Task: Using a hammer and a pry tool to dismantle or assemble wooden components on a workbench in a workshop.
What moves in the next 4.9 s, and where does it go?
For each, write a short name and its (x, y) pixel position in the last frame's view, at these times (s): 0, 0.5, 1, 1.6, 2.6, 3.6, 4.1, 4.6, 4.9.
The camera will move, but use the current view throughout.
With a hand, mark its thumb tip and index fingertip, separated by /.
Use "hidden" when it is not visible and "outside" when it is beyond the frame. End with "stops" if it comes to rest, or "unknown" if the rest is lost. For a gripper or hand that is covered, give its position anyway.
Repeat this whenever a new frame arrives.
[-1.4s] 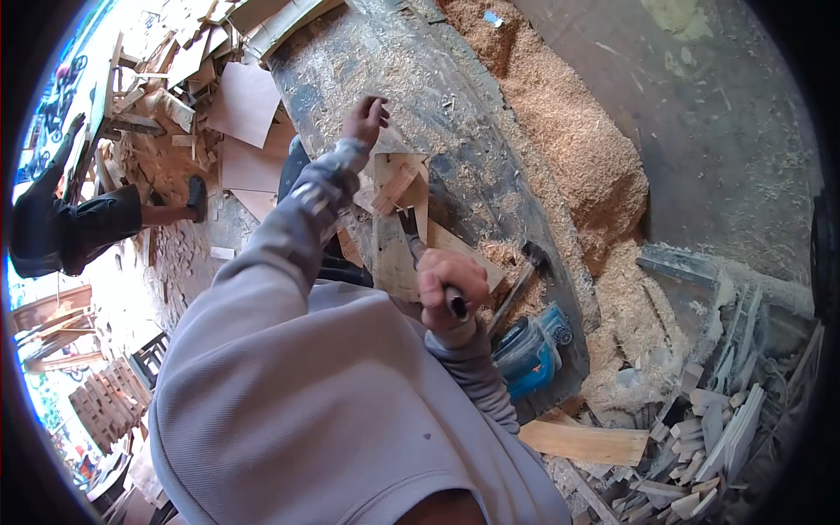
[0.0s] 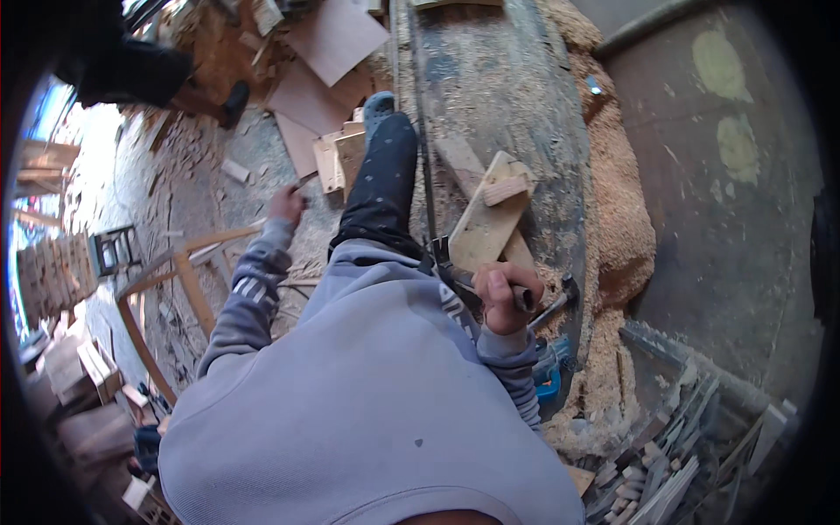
claw hammer with metal pipe handle: (470, 280) (551, 257) (554, 167) (553, 143) (519, 117) (510, 123) (532, 116) (516, 108) (502, 130)
shaped wooden board with attached block: (490, 218) (484, 226) (485, 223) (488, 217) (489, 209) (479, 226) (473, 234) (485, 214) (493, 202)
left hand: (303, 191)/(298, 184) (489, 211)/(491, 177) (491, 176)/(509, 161) (527, 152)/(516, 159) (511, 172)/(486, 174) (505, 175)/(474, 171) (506, 176)/(478, 175) (508, 182)/(483, 184) (511, 177)/(488, 181)
right hand: (495, 274)/(492, 292) (612, 241)/(593, 268) (600, 108)/(601, 129) (589, 85)/(589, 106) (504, 92)/(506, 117) (494, 100)/(494, 126) (530, 75)/(526, 106) (505, 82)/(496, 100) (487, 99)/(483, 122)

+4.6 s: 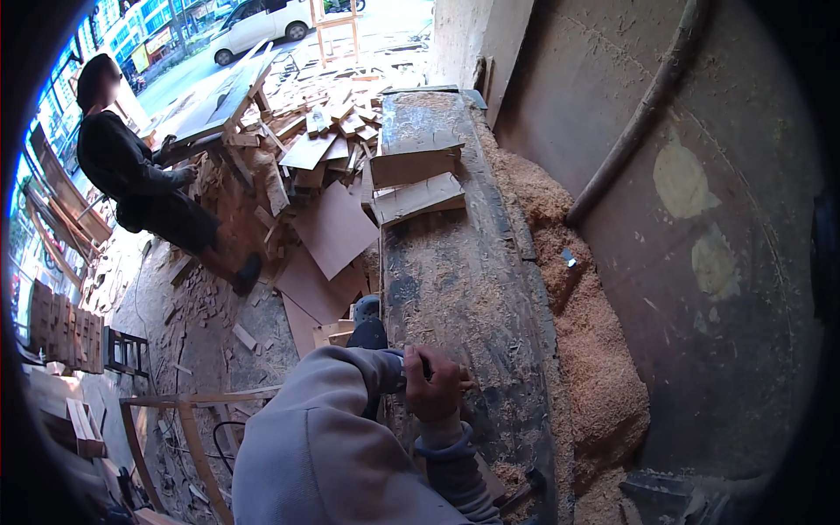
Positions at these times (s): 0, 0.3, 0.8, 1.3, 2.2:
claw hammer with metal pipe handle: (424, 367) (410, 389) (449, 441) (451, 465) (372, 480)
left hand: (468, 393)/(447, 394) (470, 387)/(451, 391) (464, 378)/(446, 381) (427, 363)/(439, 359) (314, 390)/(316, 385)
right hand: (410, 348)/(410, 359) (393, 368)/(396, 382) (409, 482)/(423, 484) (416, 505)/(431, 509) (365, 478)/(376, 489)

